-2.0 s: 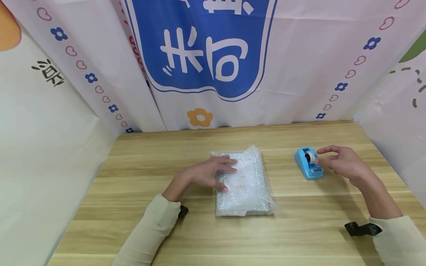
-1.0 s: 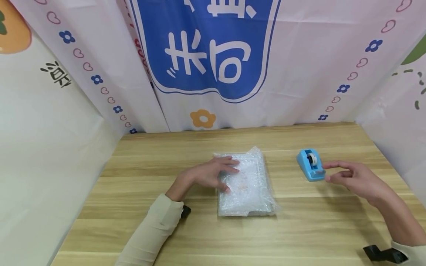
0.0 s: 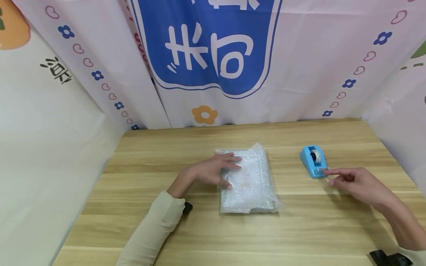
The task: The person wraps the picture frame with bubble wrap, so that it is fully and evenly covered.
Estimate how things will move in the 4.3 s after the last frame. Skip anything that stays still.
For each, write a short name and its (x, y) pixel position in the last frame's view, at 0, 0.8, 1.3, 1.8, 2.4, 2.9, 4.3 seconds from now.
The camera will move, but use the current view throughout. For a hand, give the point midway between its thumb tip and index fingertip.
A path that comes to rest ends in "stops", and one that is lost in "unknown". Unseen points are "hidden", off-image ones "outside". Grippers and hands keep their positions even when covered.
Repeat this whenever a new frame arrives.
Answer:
small strip of clear tape: (326, 177) (326, 183) (307, 176) (286, 171) (273, 172) (265, 173) (235, 179)
right hand: (319, 178) (321, 186) (305, 177) (282, 173) (269, 172) (261, 174) (234, 180)

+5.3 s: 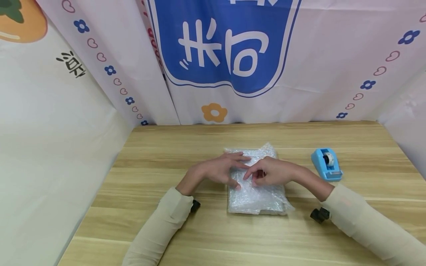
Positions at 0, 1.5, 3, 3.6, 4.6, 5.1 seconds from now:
right hand: (243, 182) (247, 179) (252, 175) (248, 171) (249, 170) (254, 170)

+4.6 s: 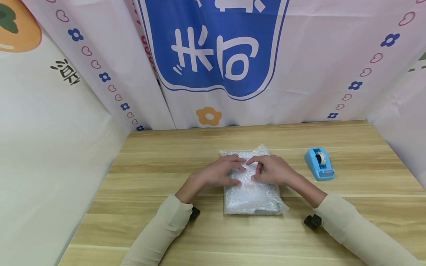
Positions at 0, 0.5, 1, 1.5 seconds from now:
right hand: (244, 172) (249, 171) (256, 175) (255, 178)

